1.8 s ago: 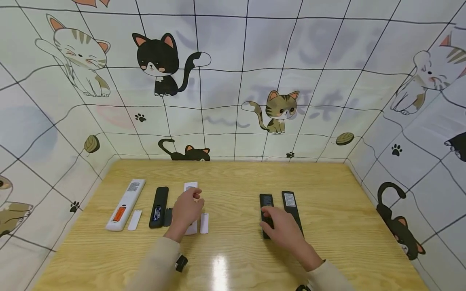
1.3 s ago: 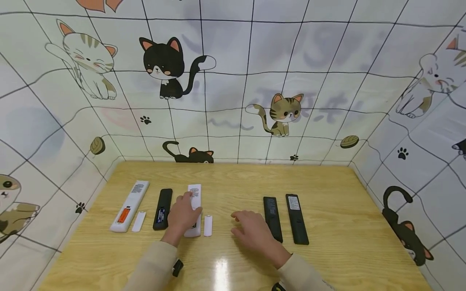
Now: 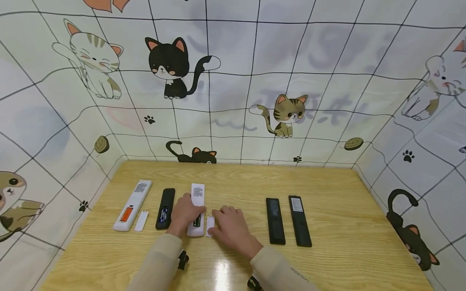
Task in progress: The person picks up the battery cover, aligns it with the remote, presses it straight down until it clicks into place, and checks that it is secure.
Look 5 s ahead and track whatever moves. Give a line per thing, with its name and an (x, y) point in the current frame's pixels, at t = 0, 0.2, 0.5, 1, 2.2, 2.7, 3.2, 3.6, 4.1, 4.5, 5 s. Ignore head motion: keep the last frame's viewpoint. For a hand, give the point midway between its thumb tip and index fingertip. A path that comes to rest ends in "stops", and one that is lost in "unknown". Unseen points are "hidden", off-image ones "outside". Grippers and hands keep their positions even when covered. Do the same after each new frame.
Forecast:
white remote with dark batteries: (197, 210) (197, 210) (197, 209) (199, 209) (239, 204) (243, 206) stops
white battery cover: (210, 226) (210, 225) (211, 226) (212, 227) (243, 218) (243, 221) stops
left hand: (200, 204) (201, 205) (200, 205) (202, 201) (242, 194) (246, 195) stops
right hand: (213, 222) (213, 223) (213, 224) (215, 225) (243, 214) (244, 218) (244, 219) (244, 218) (247, 211) stops

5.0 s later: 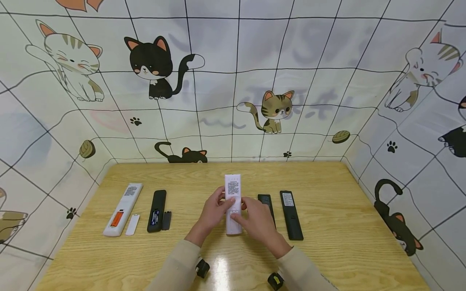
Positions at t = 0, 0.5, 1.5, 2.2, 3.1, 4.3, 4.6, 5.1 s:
white remote with dark batteries: (233, 205) (233, 204) (233, 205) (234, 204) (235, 206) (243, 212) stops
white battery cover: (234, 221) (234, 221) (233, 222) (234, 222) (236, 224) (244, 228) stops
left hand: (236, 193) (236, 192) (237, 193) (237, 192) (237, 195) (244, 201) stops
right hand: (237, 209) (237, 210) (237, 211) (237, 211) (240, 209) (279, 209) (279, 211) (275, 212)

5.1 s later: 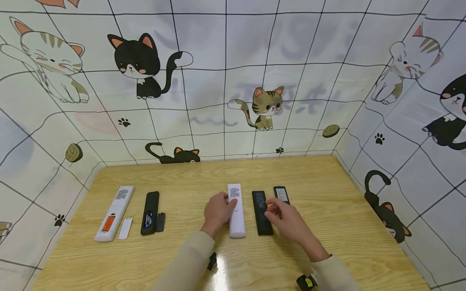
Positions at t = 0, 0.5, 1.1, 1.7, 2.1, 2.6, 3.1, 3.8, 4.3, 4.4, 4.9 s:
black remote with rounded ends: (150, 213) (150, 213) (150, 213) (149, 213) (150, 212) (149, 212) (150, 212) (159, 207) (190, 202) (195, 203) (210, 208)
black battery cover: (160, 222) (160, 222) (160, 222) (160, 222) (160, 222) (160, 222) (161, 225) (183, 214) (208, 213) (212, 214) (221, 217)
left hand: (234, 199) (205, 195) (153, 200) (152, 203) (152, 203) (152, 203) (153, 203) (164, 195) (193, 191) (198, 193) (213, 196)
right hand: (269, 208) (261, 211) (224, 219) (180, 218) (166, 219) (162, 218) (165, 221) (183, 210) (208, 207) (212, 208) (220, 211)

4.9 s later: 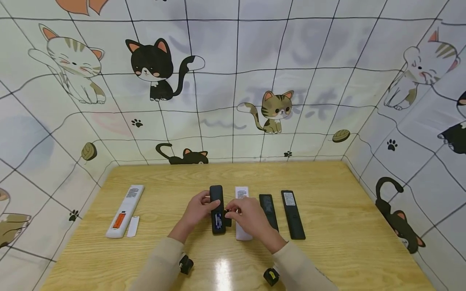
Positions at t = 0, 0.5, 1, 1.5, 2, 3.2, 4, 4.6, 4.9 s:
black battery cover: (228, 218) (220, 220) (219, 221) (219, 222) stops
right hand: (228, 213) (220, 216) (219, 217) (219, 218) (221, 217) stops

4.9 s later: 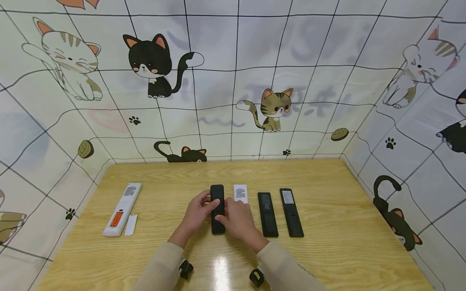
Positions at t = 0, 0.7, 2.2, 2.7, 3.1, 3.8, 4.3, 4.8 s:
black remote with rounded ends: (218, 209) (218, 210) (215, 217) stops
left hand: (221, 195) (221, 196) (217, 202) (217, 202) (213, 203) (144, 205) (121, 210) (121, 211)
right hand: (222, 213) (223, 211) (243, 203) (243, 205) (240, 207) (221, 214) (200, 219) (171, 222)

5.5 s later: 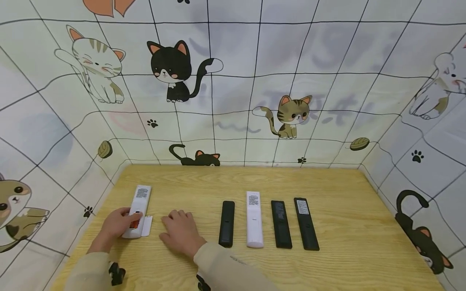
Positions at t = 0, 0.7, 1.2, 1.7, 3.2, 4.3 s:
white remote with orange batteries: (138, 212) (125, 213) (123, 211) (126, 209) (202, 207) (204, 206)
white battery cover with tab: (146, 226) (146, 226) (146, 227) (147, 226) (214, 222) (205, 223)
left hand: (138, 211) (125, 212) (123, 211) (124, 208) (203, 201) (205, 200)
right hand: (164, 225) (152, 219) (151, 222) (151, 220) (214, 215) (207, 218)

